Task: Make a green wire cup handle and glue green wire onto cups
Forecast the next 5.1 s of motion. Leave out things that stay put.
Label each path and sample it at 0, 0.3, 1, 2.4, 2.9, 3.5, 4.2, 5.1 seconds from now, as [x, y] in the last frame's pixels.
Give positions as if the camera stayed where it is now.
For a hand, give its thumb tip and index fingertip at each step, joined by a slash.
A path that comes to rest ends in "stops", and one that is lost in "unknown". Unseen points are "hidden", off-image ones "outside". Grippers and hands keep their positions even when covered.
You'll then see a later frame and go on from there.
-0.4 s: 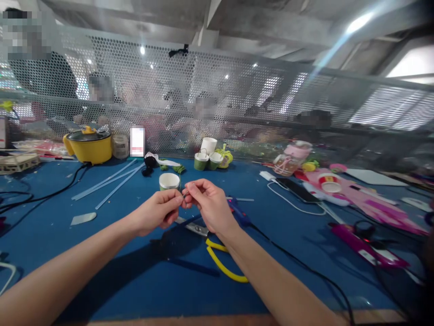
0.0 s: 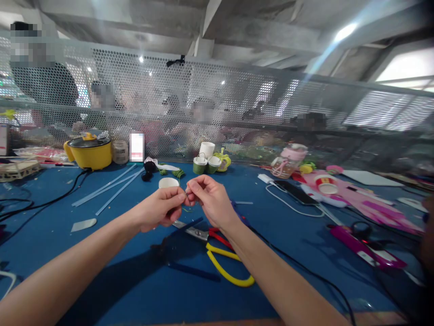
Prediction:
thin green wire piece: hidden hidden hidden [186, 195] [184, 199] [184, 204] stops
left hand: [189, 193]/[186, 204] [189, 182]/[188, 192] [190, 183]/[187, 196] [190, 197]/[189, 207] [187, 204]/[183, 211] [187, 208]/[183, 213] [189, 207]/[182, 213] [185, 213]/[180, 214]
right hand: [189, 181]/[191, 187] [190, 171]/[191, 175] [187, 175]/[191, 180] [192, 185]/[193, 190] [189, 190]/[189, 192] [185, 196]/[187, 197] stops

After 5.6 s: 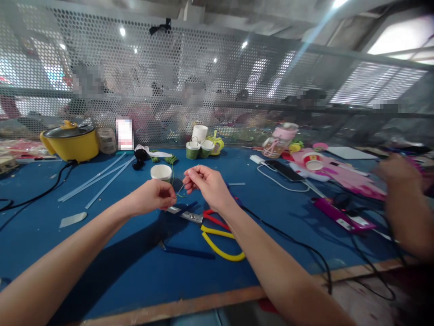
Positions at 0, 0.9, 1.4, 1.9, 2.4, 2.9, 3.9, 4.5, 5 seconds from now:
thin green wire piece: [180, 188] [181, 186] [173, 181] [164, 176] [161, 169] hidden hidden [174, 180] [172, 178]
blue-handled pliers: [172, 244] [172, 244] [172, 244] [169, 244] [186, 172] [182, 170] [194, 178] [190, 182] [187, 185]
left hand: [177, 202]/[172, 203] [180, 203]/[174, 203] [178, 197]/[188, 200] [162, 174]/[170, 179] [160, 167]/[163, 171] [179, 178]/[179, 178] [181, 183]/[180, 196] [176, 180]/[183, 182] [175, 176]/[178, 184]
right hand: [187, 168]/[186, 175] [185, 170]/[182, 176] [176, 175]/[180, 181] [175, 261]/[179, 249] [194, 183]/[197, 191] [185, 176]/[176, 172] [194, 181]/[179, 173] [188, 191]/[183, 172] [185, 194]/[180, 179]

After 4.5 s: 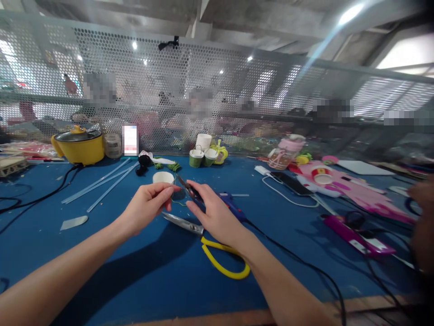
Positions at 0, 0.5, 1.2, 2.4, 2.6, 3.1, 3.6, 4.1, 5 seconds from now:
blue-handled pliers: [191, 191] [188, 194] [183, 197] stops
left hand: [177, 188]/[184, 191] [176, 184]/[179, 192] [168, 190]/[168, 200] [172, 191]/[173, 199] [172, 188]/[171, 200] [171, 189]/[174, 202] [170, 189]/[170, 199] [171, 188]/[172, 201] [168, 191]/[170, 199]
right hand: [188, 200]/[184, 181] [186, 203]/[181, 188] [182, 207]/[179, 193] [184, 208]/[180, 189] [184, 207]/[181, 189] [184, 209]/[179, 192] [184, 207]/[180, 190] [183, 208]/[180, 192] [181, 209]/[180, 194]

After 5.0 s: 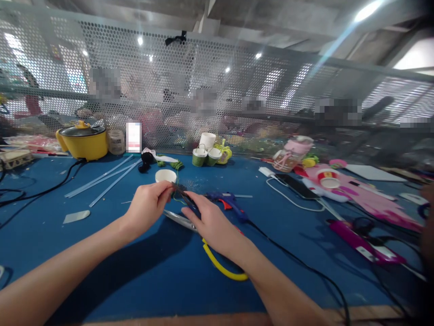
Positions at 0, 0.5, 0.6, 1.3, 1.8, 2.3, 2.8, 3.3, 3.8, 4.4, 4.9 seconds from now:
thin green wire piece: [174, 187] [168, 193] [169, 193] [173, 187] [173, 188] [172, 186] [169, 185] [162, 176] [165, 178] [179, 198] [181, 202]
blue-handled pliers: [186, 198] [184, 200] [184, 199] [186, 197] [187, 199] [187, 197] [191, 190] [204, 168] [205, 171] [206, 176] [206, 176]
left hand: [171, 189]/[172, 198] [173, 193]/[174, 204] [172, 194]/[174, 205] [174, 190]/[174, 203] [175, 189]/[176, 202] [177, 188]/[179, 199] [170, 181]/[172, 189] [166, 175]/[166, 178] [172, 177]/[166, 182] [184, 198]/[180, 203] [185, 202]/[181, 209]
right hand: [183, 208]/[182, 193] [183, 210]/[180, 191] [184, 211]/[180, 190] [184, 206]/[183, 189] [183, 207]/[183, 191] [184, 208]/[182, 188] [189, 198]/[190, 181] [200, 177]/[201, 167] [188, 170]/[184, 172] [182, 192]/[183, 193] [183, 194]/[186, 193]

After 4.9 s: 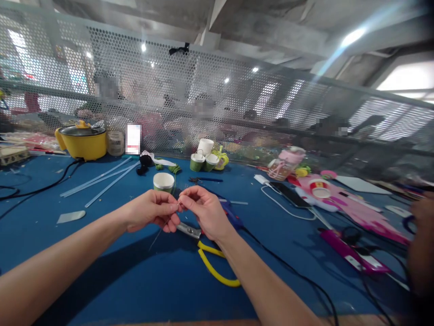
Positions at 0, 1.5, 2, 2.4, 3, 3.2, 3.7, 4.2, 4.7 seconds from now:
thin green wire piece: [178, 205] [177, 209] [179, 207] [182, 185] [183, 209] [182, 192] [139, 180] [171, 182] [176, 187]
blue hot glue gun: [231, 213] [231, 213] [231, 213] [231, 213] [231, 213] [225, 209] [220, 204] [218, 178] [217, 188]
green paper cup: [164, 183] [164, 183] [164, 183] [164, 183] [164, 183] [164, 183] [149, 180] [145, 182] [145, 182]
left hand: [182, 205]/[178, 212] [180, 213]/[173, 219] [179, 212]/[172, 217] [178, 198]/[171, 208] [197, 223]/[188, 228] [179, 203]/[176, 205] [148, 182]/[144, 182] [169, 188]/[171, 196] [177, 196]/[178, 204]
right hand: [180, 197]/[183, 197] [176, 202]/[178, 205] [177, 200]/[179, 204] [182, 214]/[174, 232] [179, 203]/[178, 209] [184, 197]/[184, 196] [225, 215]/[226, 214] [220, 193]/[221, 193] [208, 197]/[210, 204]

